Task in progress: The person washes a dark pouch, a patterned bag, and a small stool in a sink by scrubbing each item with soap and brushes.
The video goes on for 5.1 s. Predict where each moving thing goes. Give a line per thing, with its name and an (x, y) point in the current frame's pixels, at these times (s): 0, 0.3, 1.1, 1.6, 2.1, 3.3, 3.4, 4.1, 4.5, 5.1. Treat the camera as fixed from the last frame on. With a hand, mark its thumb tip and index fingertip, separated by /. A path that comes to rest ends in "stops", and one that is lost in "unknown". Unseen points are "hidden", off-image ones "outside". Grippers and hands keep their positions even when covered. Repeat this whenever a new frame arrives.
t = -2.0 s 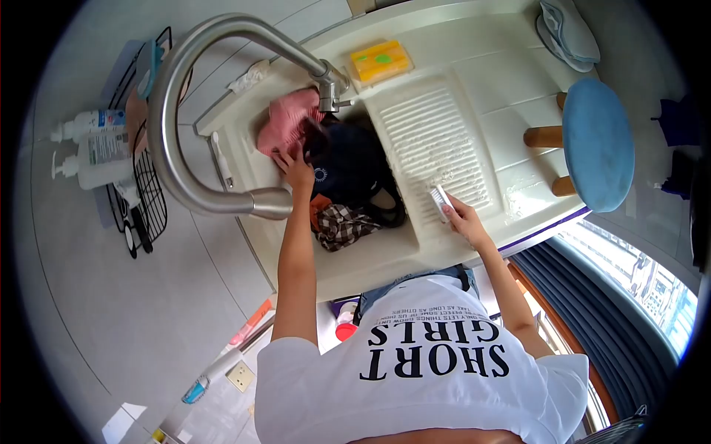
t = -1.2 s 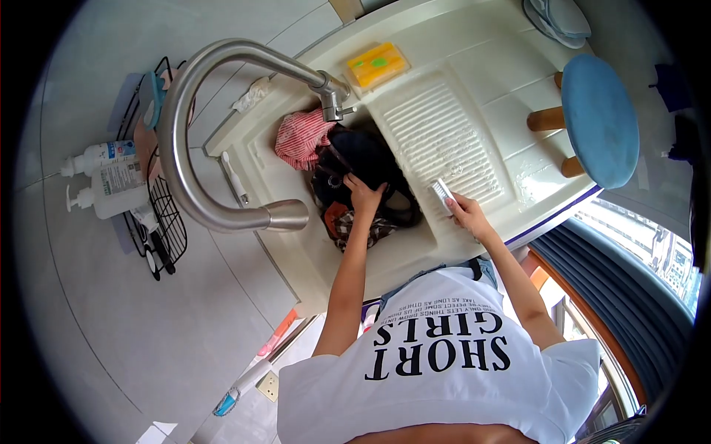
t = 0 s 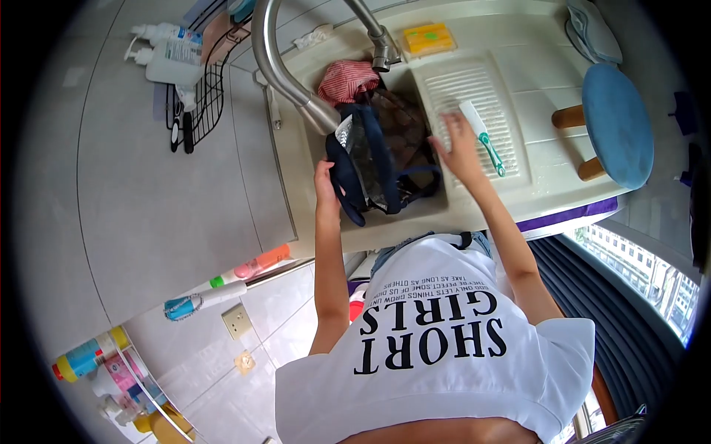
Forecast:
navy insulated pouch: (362, 159) (374, 163) (364, 174) (354, 183) (384, 151) (382, 187) (370, 185) (407, 149) (404, 147) (397, 150)
left hand: (329, 161)/(337, 155) (327, 170)/(337, 159) (316, 201)/(325, 187) (307, 201)/(317, 180) (379, 178)/(372, 158) (348, 200)/(346, 194) (329, 203)/(323, 198) (409, 180)/(388, 160) (408, 173)/(394, 163) (400, 173)/(388, 168)
right hand: (435, 138)/(443, 112) (418, 158)/(416, 128) (405, 168)/(384, 147) (398, 200)/(382, 183) (396, 168)/(392, 175) (414, 156)/(417, 155) (415, 156)/(416, 159) (408, 168)/(412, 165) (413, 168)/(414, 163) (410, 165)/(407, 160)

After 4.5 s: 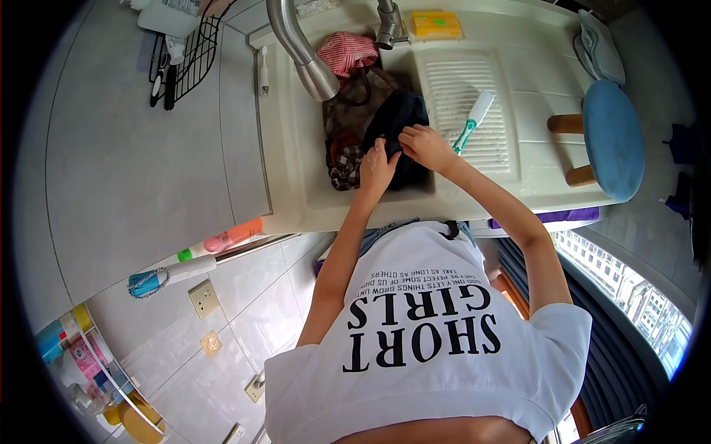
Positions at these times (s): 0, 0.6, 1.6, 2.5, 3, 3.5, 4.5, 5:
navy insulated pouch: (398, 128) (391, 129) (386, 141) (384, 150) (347, 152) (312, 157) (396, 124) (350, 145)
white and green scrub brush: (472, 122) (472, 122) (472, 122) (472, 122) (473, 147) (477, 150) (485, 158) (453, 120)
left hand: (398, 155)/(385, 143) (392, 153)/(380, 145) (372, 169)/(367, 167) (368, 180)/(363, 172) (314, 187)/(316, 179) (282, 192)/(290, 178) (327, 127)/(350, 119) (383, 123)/(369, 140)
right hand: (405, 149)/(407, 144) (404, 145)/(402, 140) (402, 110)/(404, 109) (318, 329)/(318, 313) (462, 112)/(471, 83) (401, 145)/(400, 134) (461, 145)/(461, 117) (403, 59)/(407, 34)

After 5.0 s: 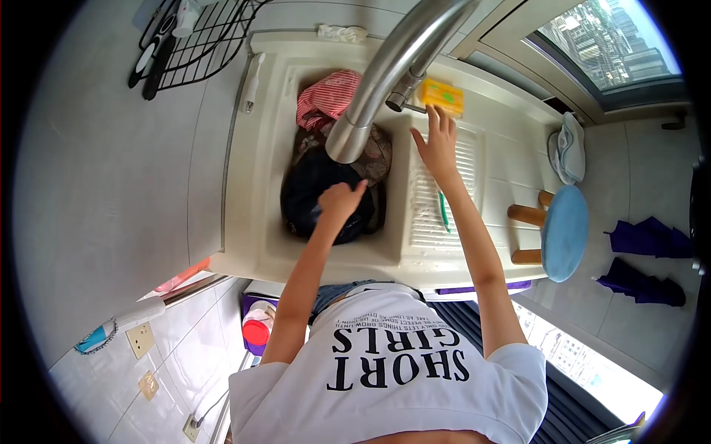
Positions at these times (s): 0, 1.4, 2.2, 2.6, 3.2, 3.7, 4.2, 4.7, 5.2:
navy insulated pouch: (323, 195) (318, 196) (317, 180) (333, 186) (318, 182) (325, 170) (324, 187) stops
left hand: (365, 182)/(343, 195) (314, 177)/(311, 195) (317, 185)/(301, 171) (328, 162)/(319, 157) (308, 142)/(314, 144) (292, 154)/(299, 145) (300, 160)/(298, 165) (305, 157)/(302, 152) (320, 149)/(312, 145)
right hand: (413, 129)/(428, 108) (327, 139)/(315, 136) (330, 178)/(327, 148) (357, 166)/(371, 159) (327, 217)/(330, 201) (355, 183)/(360, 166) (338, 152)/(339, 139) (348, 176)/(359, 164) (341, 168)/(348, 150)

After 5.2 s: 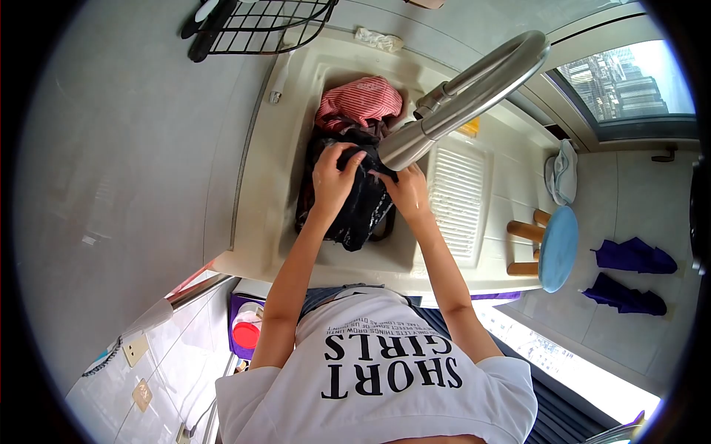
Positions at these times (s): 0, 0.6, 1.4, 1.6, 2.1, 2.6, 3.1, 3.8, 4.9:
navy insulated pouch: (358, 196) (342, 197) (350, 170) (352, 174) (333, 166) (334, 166) (346, 169) (336, 199) (339, 207)
yellow soap bar: (470, 127) (470, 127) (470, 127) (470, 127) (470, 127) (470, 127) (470, 127) (470, 127) (481, 175)
left hand: (361, 152)/(351, 147) (350, 154)/(362, 168) (346, 150)/(336, 154) (349, 152)/(333, 153) (306, 151)/(308, 156) (313, 153)/(293, 146) (370, 179)/(357, 142) (325, 204)/(327, 174) (319, 214)/(323, 187)
right hand: (378, 174)/(387, 157) (363, 226)/(356, 204) (367, 157)/(370, 161) (361, 163)/(367, 164) (360, 180)/(367, 162) (371, 182)/(377, 178) (380, 201)/(377, 200) (445, 125)/(441, 124) (472, 162)/(451, 153)

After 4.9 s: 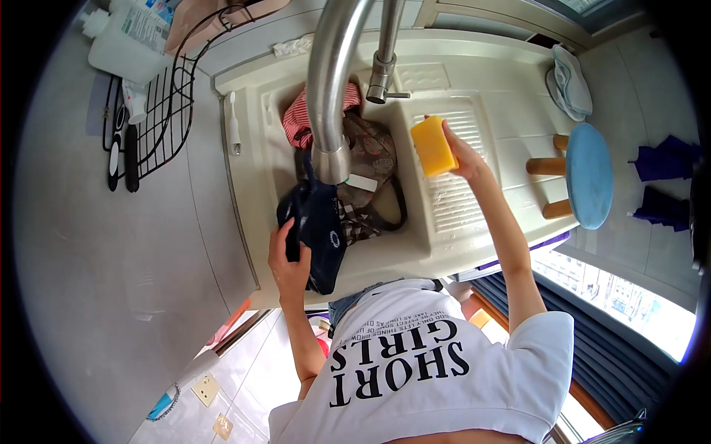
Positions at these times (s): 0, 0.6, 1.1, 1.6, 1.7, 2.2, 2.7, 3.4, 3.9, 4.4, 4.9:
navy insulated pouch: (314, 231) (443, 199) (439, 187) (444, 188) (441, 193) (447, 197) (458, 188) (508, 183) (526, 177) (473, 193) (456, 188)
yellow soap bar: (433, 147) (529, 186) (437, 185) (426, 171) (428, 164) (424, 185) (521, 166) (488, 144) (563, 141) (459, 176) (490, 139)
left hand: (300, 244)/(290, 221) (398, 200)/(382, 180) (404, 196)/(385, 184) (408, 209)/(389, 188) (406, 211)/(381, 188) (416, 221)/(390, 189) (457, 243)/(454, 219) (471, 202)/(468, 166) (448, 190)/(465, 163) (431, 189)/(423, 173) (416, 195)/(401, 175)
right hand: (445, 120)/(422, 120) (555, 178)/(536, 157) (424, 197)/(422, 181) (407, 189)/(398, 174) (411, 181)/(401, 169) (410, 203)/(402, 189) (543, 153)/(535, 139) (495, 167)/(508, 133) (610, 147)/(593, 119) (446, 188)/(451, 164) (500, 121)/(488, 109)

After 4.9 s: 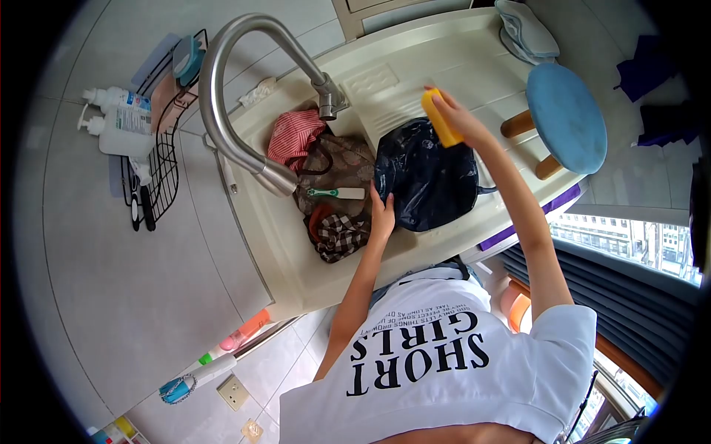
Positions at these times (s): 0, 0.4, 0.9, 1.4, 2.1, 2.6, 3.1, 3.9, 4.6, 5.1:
navy insulated pouch: (427, 175) (426, 174) (426, 174) (426, 174) (424, 172) (421, 167) (421, 161) (416, 147) (417, 155) (391, 169)
white and green scrub brush: (337, 193) (337, 193) (336, 196) (362, 183) (439, 137) (411, 185) (423, 134) (429, 138) (422, 189) (413, 148)
yellow soap bar: (442, 118) (374, 78) (365, 81) (371, 79) stops
left hand: (389, 192)/(372, 178) (359, 204)/(346, 188) (342, 198)/(345, 185) (355, 172)/(372, 187) (410, 208)/(382, 183) (391, 198)/(372, 183) (402, 198)/(380, 178) (375, 185)/(387, 183) (358, 138)/(369, 141) (359, 141)/(349, 132)
right hand: (433, 97)/(424, 90) (364, 95)/(348, 72) (366, 93)/(351, 68) (406, 170)/(399, 155) (429, 138)/(407, 123) (417, 188)/(393, 183) (414, 137)/(390, 132) (426, 143)/(405, 129) (419, 199)/(409, 176) (410, 168)/(403, 139)

